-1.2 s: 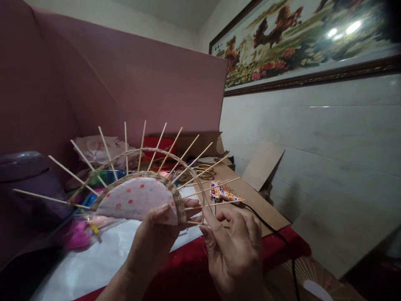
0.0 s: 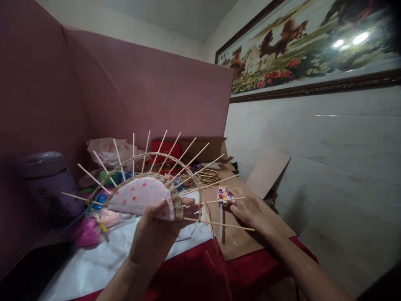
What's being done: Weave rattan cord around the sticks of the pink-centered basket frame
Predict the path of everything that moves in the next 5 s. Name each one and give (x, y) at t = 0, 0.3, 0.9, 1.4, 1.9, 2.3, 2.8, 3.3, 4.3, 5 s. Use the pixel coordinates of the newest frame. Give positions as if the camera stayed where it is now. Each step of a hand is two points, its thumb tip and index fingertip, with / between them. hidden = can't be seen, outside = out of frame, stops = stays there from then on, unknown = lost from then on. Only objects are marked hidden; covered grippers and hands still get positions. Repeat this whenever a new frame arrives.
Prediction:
floral-patterned hot glue gun: (226, 196) (233, 200) (271, 219) (243, 220) (243, 220) (242, 219) (243, 219) stops
left hand: (167, 201)/(184, 199) (168, 202)/(186, 200) (172, 203)/(191, 201) (173, 206)/(192, 203) (173, 205)/(191, 203) (173, 206)/(193, 203) (173, 206)/(193, 204) (174, 207)/(193, 204) (173, 205)/(191, 203) (173, 206)/(189, 203)

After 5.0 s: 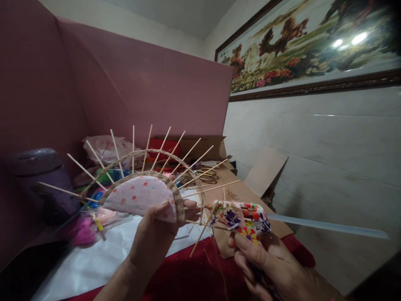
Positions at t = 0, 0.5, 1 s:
floral-patterned hot glue gun: (242, 219) (270, 211) (271, 182)
right hand: (233, 232)/(243, 267) (260, 224)/(250, 239) (264, 189)/(266, 186)

